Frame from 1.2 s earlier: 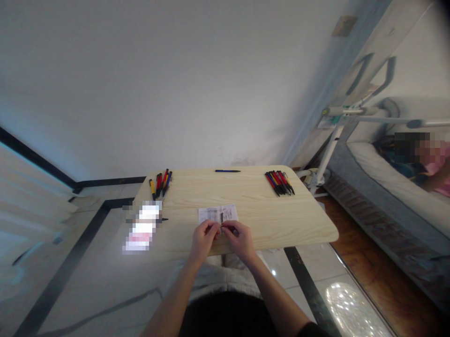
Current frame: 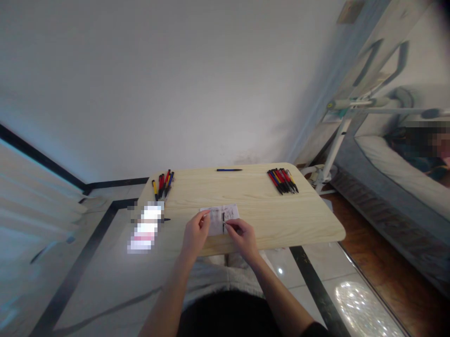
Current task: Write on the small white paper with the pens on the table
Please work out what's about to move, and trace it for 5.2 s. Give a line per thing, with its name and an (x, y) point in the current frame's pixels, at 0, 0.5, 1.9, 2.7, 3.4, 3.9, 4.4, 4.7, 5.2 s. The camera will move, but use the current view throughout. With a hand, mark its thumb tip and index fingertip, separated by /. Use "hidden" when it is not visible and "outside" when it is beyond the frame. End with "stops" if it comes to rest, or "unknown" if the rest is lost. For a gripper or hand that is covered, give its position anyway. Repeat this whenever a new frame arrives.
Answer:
clear pen barrel: hidden (216, 208) (216, 209) (211, 210) (211, 210) (210, 210) (211, 210) (211, 210) (202, 206)
left hand: (209, 217)/(211, 213) (213, 214)/(211, 204) (214, 213)/(215, 210) (206, 212)/(206, 211) (208, 214)/(208, 212) (209, 214)/(211, 212) (211, 215)/(213, 213) (211, 215)/(214, 214) (198, 213)/(200, 210)

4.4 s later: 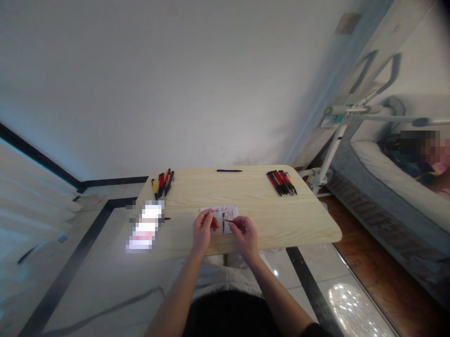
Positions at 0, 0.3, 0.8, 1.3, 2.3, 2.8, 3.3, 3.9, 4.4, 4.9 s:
clear pen barrel: (212, 210) (212, 209) (203, 206) (201, 205) (204, 209) (203, 212) stops
small black pen tip piece: (229, 221) (230, 219) (235, 222) (235, 222) (235, 222) (237, 227) (236, 227) hidden hidden hidden
left hand: (213, 214)/(215, 213) (213, 214)/(215, 213) (199, 213)/(201, 210) (198, 213)/(200, 211) (202, 216)/(204, 213) (202, 216)/(203, 214) stops
right hand: (232, 225)/(233, 222) (234, 225)/(234, 221) (234, 225)/(233, 223) (234, 225)/(233, 224) (233, 224)/(230, 225) (231, 225)/(228, 229) (231, 226)/(227, 226) (233, 228)/(226, 225) (233, 230)/(223, 229) (232, 231)/(223, 230)

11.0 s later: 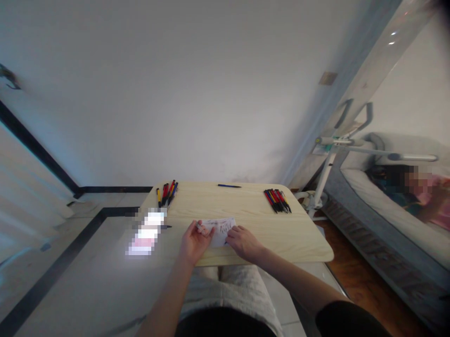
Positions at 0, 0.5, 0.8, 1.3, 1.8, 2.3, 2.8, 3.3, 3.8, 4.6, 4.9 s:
black ink pen refill: (227, 237) (229, 235) (230, 234) (232, 232) (240, 235) (243, 228) (241, 227) (242, 226) (245, 223) (242, 228) (244, 227)
left hand: (198, 223)/(200, 223) (199, 223)/(201, 223) (199, 223)/(201, 224) (199, 224)/(202, 223) (200, 224)/(203, 224) (200, 224)/(204, 224) (201, 224)/(205, 224) (202, 224)/(206, 224) (204, 224)/(207, 224) (207, 226)/(210, 223) (209, 227)/(211, 223)
right hand: (230, 244)/(231, 245) (230, 244)/(228, 245) (230, 245)/(228, 244) (236, 242)/(229, 235) (240, 236)/(237, 235) (246, 226)/(244, 225) (241, 228)/(240, 226) stops

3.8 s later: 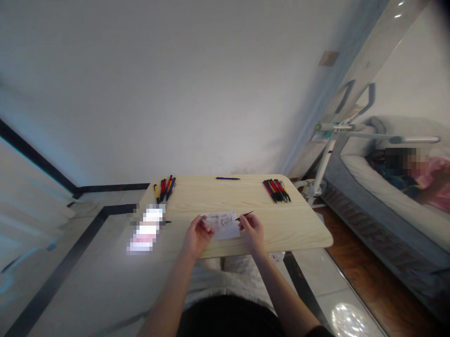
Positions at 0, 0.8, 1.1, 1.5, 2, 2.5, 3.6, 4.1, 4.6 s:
black ink pen refill: (244, 215) (241, 220) (243, 219) (243, 219) (241, 219) (232, 223) (222, 221) (219, 219) (217, 219)
left hand: (202, 218)/(205, 218) (205, 220)/(209, 217) (207, 220)/(210, 216) (207, 220)/(210, 217) (211, 223)/(214, 219) (213, 225)/(216, 219) (209, 221)/(212, 219) (205, 219)/(208, 219) (204, 220)/(207, 218)
right hand: (243, 217)/(242, 218) (240, 221)/(238, 221) (242, 220)/(240, 221) (243, 221)/(241, 220) (240, 222)/(239, 220) (232, 226)/(231, 222) (226, 224)/(222, 219) (230, 226)/(229, 224) (225, 222)/(222, 219)

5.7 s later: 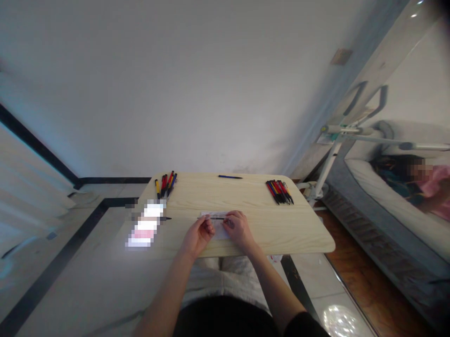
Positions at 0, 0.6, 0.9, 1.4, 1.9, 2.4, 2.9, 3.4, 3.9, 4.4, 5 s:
black ink pen refill: (218, 218) (217, 220) (216, 221) (202, 215) (208, 221) (209, 220) (210, 221) (210, 221) (207, 220) (195, 221) (190, 227)
clear pen barrel: (207, 217) (206, 218) (204, 218) (188, 216) (193, 219) (194, 219) (195, 220) (195, 219) (193, 219) (186, 222) (183, 224)
left hand: (206, 218)/(209, 217) (204, 217)/(207, 217) (205, 218)/(208, 218) (186, 216)/(189, 215) (192, 218)/(195, 219) (194, 218)/(196, 218) (195, 218)/(197, 218) (195, 218)/(198, 218) (190, 219)/(193, 218) (183, 219)/(187, 220) (180, 219)/(185, 223)
right hand: (225, 224)/(224, 221) (234, 224)/(233, 224) (234, 225)/(233, 225) (233, 226)/(233, 225) (232, 223)/(232, 222) (228, 224)/(228, 223) (227, 224)/(227, 224) (224, 225)/(223, 224) (229, 226)/(230, 223) (210, 205)/(207, 205) (181, 211)/(170, 210)

